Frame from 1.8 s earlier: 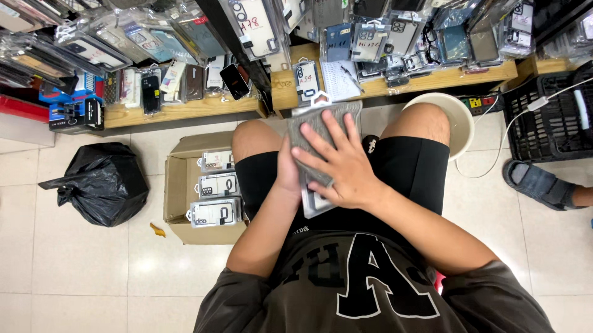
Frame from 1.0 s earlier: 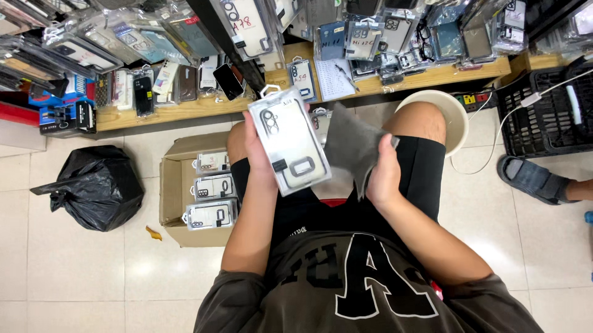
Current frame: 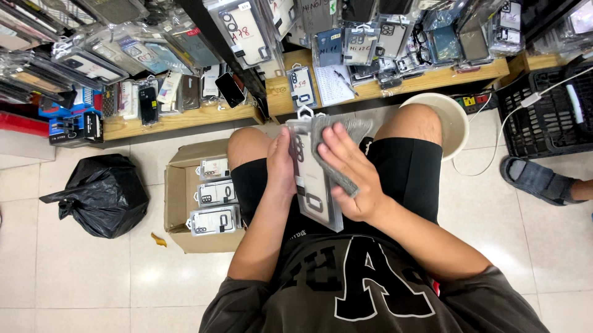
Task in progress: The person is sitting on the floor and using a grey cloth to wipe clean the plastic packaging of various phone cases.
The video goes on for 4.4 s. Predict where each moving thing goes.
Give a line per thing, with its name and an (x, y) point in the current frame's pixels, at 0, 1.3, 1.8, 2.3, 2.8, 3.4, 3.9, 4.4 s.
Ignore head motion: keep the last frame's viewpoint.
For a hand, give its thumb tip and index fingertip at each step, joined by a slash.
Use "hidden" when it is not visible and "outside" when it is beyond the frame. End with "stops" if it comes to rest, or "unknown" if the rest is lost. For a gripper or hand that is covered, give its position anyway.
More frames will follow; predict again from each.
grey cloth: (335, 153) (317, 149) (315, 150) (338, 186) (317, 113) (340, 172) (331, 145) (333, 137)
phone case in clear IRIS packaging: (314, 174) (307, 133) (308, 125) (289, 128) (310, 107) (271, 105) (272, 122) (277, 122)
left hand: (285, 125)/(296, 142) (322, 152)/(295, 113) (302, 154)/(298, 115) (284, 112)/(262, 100) (324, 131)/(301, 92) (260, 97)/(266, 98) (232, 118)/(259, 105) (244, 119)/(270, 105)
right hand: (334, 194)/(318, 147) (318, 180)/(304, 140) (318, 184)/(305, 145) (344, 191)/(318, 177) (324, 142)/(308, 108) (370, 169)/(364, 169) (329, 173)/(322, 132) (326, 166)/(322, 130)

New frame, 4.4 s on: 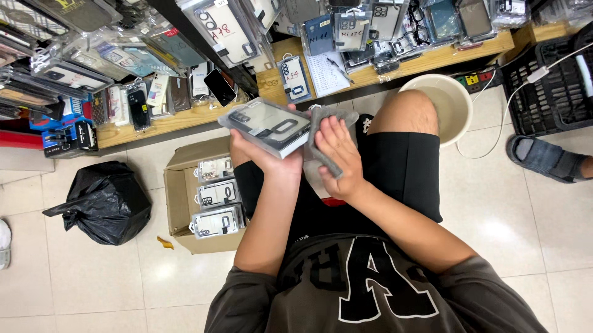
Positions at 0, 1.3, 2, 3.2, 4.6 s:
grey cloth: (326, 141) (303, 126) (307, 182) (314, 144) (307, 171)
phone case in clear IRIS packaging: (268, 126) (306, 165) (274, 125) (301, 156) (290, 139)
left hand: (232, 128)/(259, 107) (285, 128)/(314, 113) (242, 121)/(262, 85) (304, 183)/(297, 133) (255, 109)/(297, 91)
right hand: (320, 172)/(315, 134) (294, 162)/(287, 113) (316, 206)/(295, 177) (320, 161)/(299, 109) (303, 206)/(282, 183)

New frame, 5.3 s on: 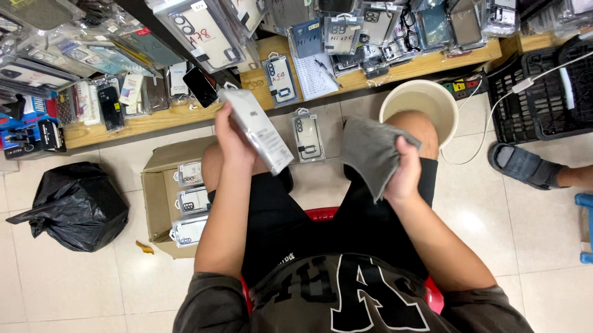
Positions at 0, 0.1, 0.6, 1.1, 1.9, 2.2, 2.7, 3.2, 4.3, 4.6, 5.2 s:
grey cloth: (372, 153) (383, 131) (388, 142) (386, 136) (419, 111) (407, 100) (350, 122) (337, 133) (308, 134) (298, 158) (325, 183)
phone case in clear IRIS packaging: (258, 130) (265, 108) (284, 82) (282, 75) (277, 79) stops
phone case in clear IRIS packaging: (308, 137) (308, 137) (308, 137) (308, 137) (304, 130) (310, 81) (283, 129) (279, 142) (304, 169) (300, 171) (260, 154)
left hand: (231, 102)/(236, 103) (260, 81)/(256, 89) (289, 74)/(276, 80) (297, 84)/(270, 76) (320, 141)/(293, 126) (329, 89)/(290, 70) (254, 138)/(300, 104) (236, 138)/(302, 117) (278, 135)/(313, 122) (269, 138)/(306, 128) (229, 146)/(260, 115)
right hand: (399, 130)/(378, 125) (425, 114)/(402, 104) (417, 123)/(397, 119) (415, 114)/(398, 111) (466, 104)/(440, 83) (453, 92)/(418, 75) (380, 91)/(356, 93) (337, 92)/(310, 107) (296, 166)/(292, 120) (284, 200)/(271, 158) (355, 184)/(343, 170)

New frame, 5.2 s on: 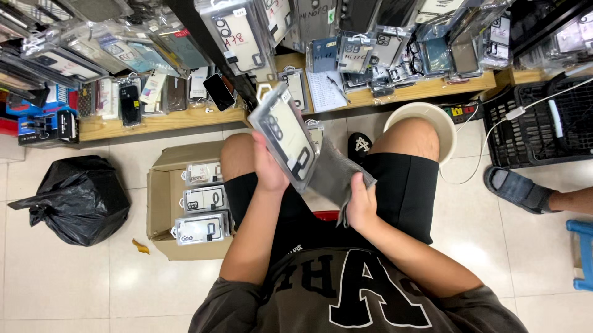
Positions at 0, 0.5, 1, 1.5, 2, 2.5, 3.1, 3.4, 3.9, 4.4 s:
grey cloth: (336, 178) (322, 148) (319, 162) (322, 144) (305, 185) (317, 208) (344, 193) (353, 162) (351, 170) (342, 151)
phone case in clear IRIS packaging: (285, 136) (310, 175) (285, 151) (311, 175) (306, 160) (281, 149) (302, 150) (324, 165) (315, 163) (319, 177)
left hand: (257, 128)/(286, 105) (299, 187)/(306, 144) (258, 161)/(279, 113) (279, 148)/(315, 133) (268, 132)/(321, 126) (249, 134)/(280, 111) (325, 173)/(287, 125) (342, 190)/(319, 144) (332, 186)/(312, 141) (333, 206)/(317, 147)
right hand: (364, 179)/(354, 167) (323, 160)/(316, 118) (312, 172)/(315, 138) (318, 190)/(300, 142) (299, 226)/(280, 189) (328, 229)/(306, 201) (352, 195)/(332, 155) (367, 169)/(341, 126) (364, 175)/(338, 137) (367, 164)/(330, 125)

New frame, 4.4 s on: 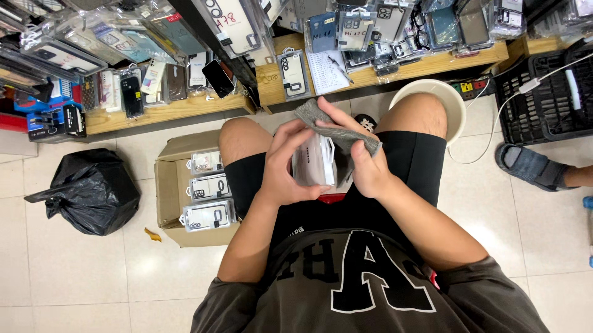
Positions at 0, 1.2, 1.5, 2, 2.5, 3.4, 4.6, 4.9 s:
grey cloth: (335, 132) (352, 129) (348, 148) (353, 151) (322, 135) (327, 158) (318, 142) (318, 158)
phone case in clear IRIS packaging: (315, 160) (325, 149) (306, 138) (291, 126) (290, 144) (277, 139) (312, 163) (305, 154)
left hand: (331, 190)/(312, 130) (343, 174)/(317, 124) (331, 156)/(299, 113) (318, 137)/(288, 100) (333, 154)/(309, 122) (315, 147)/(272, 114) (316, 151)/(291, 114) (306, 146)/(280, 108)
right hand: (360, 143)/(323, 106) (351, 134)/(322, 124) (345, 141)/(333, 144) (348, 143)/(334, 145) (318, 152)/(312, 113) (342, 176)/(316, 156) (317, 166)/(311, 128) (310, 176)/(303, 144)

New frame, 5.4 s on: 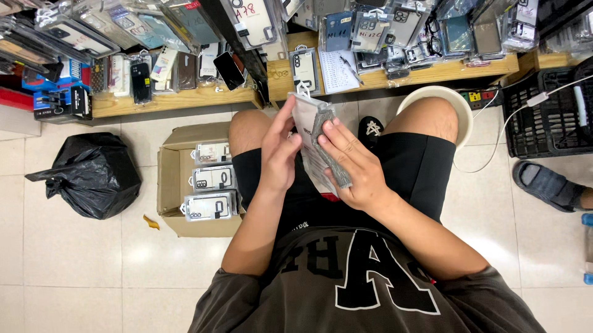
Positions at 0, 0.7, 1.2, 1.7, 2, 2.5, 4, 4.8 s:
grey cloth: (331, 146) (318, 191) (322, 133) (309, 156) (307, 186) (365, 124) (331, 158) (342, 140)
phone case in clear IRIS packaging: (312, 143) (288, 133) (324, 157) (312, 154) (288, 135) (310, 153) (303, 145) (314, 167)
left hand: (303, 135)/(289, 98) (263, 95)/(263, 89) (314, 117)/(302, 99) (299, 121)/(297, 99) (264, 104)/(278, 99) (277, 107)/(321, 106) (279, 105)/(300, 97) (304, 106)/(320, 117)
right hand: (323, 168)/(317, 138) (318, 207)/(305, 190) (321, 149)/(311, 119) (305, 176)/(298, 150) (302, 211)/(293, 190) (365, 146)/(346, 109) (340, 185)/(316, 143) (345, 177)/(330, 125)

